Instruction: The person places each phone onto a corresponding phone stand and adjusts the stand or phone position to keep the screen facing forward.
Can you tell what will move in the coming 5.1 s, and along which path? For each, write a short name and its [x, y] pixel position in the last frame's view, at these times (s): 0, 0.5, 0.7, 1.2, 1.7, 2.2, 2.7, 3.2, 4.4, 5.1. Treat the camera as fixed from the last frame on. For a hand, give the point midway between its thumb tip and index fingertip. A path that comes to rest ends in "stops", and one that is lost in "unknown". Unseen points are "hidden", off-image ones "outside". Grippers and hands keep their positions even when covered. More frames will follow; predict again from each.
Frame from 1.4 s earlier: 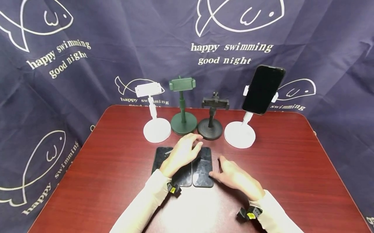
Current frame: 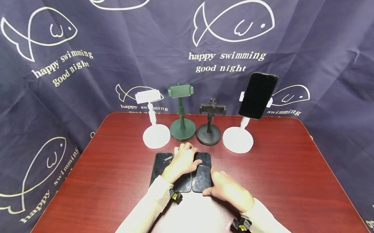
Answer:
black smartphone: [202, 172] [202, 172] [202, 172] [203, 170] [199, 162] [201, 155] [211, 145] [211, 146] [212, 143] [214, 139]
left hand: [203, 158] [206, 154] [206, 152] [205, 148] [200, 141] [199, 136] [209, 152] [207, 152] [206, 149] [207, 147]
right hand: [209, 185] [209, 181] [209, 184] [208, 182] [205, 171] [208, 165] [216, 155] [215, 154] [213, 158] [217, 157]

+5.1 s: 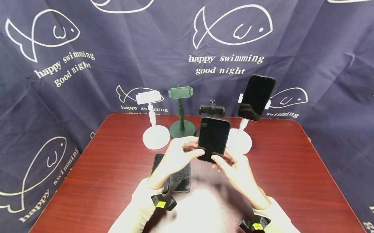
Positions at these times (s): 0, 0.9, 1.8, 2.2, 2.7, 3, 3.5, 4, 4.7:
black smartphone: [213, 140] [221, 132] [220, 112] [214, 111] [214, 109] [215, 108] [213, 110] stops
black phone stand: [212, 113] [212, 113] [212, 113] [212, 113] [212, 113] [212, 113] [212, 113] [212, 113] [205, 137]
left hand: [206, 147] [198, 134] [207, 112] [208, 109] stops
right hand: [216, 157] [224, 149] [224, 129] [219, 126] [219, 126] [223, 119] [224, 119] [229, 116] [225, 115]

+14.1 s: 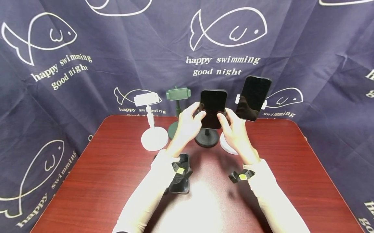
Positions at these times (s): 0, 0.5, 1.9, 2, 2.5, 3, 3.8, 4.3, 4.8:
left hand: [209, 109] [210, 109] [209, 135] [207, 138] [192, 143] [180, 128] [172, 105] [171, 97] [175, 94]
right hand: [222, 114] [222, 112] [216, 134] [215, 137] [206, 148] [195, 146] [187, 143] stops

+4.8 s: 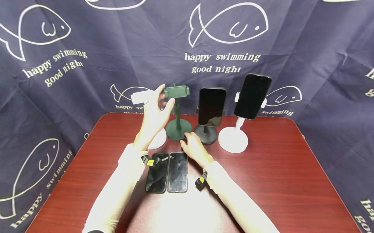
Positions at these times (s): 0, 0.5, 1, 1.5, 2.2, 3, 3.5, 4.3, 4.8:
white phone stand: [140, 101] [140, 101] [140, 101] [140, 101] [138, 102] [143, 117] stops
left hand: [173, 92] [171, 89] [172, 89] [171, 92] [168, 94] [165, 103] [176, 132] [182, 147] [177, 151]
right hand: [186, 139] [187, 138] [187, 139] [187, 142] [185, 145] [187, 146] [191, 159] [189, 170] [188, 180]

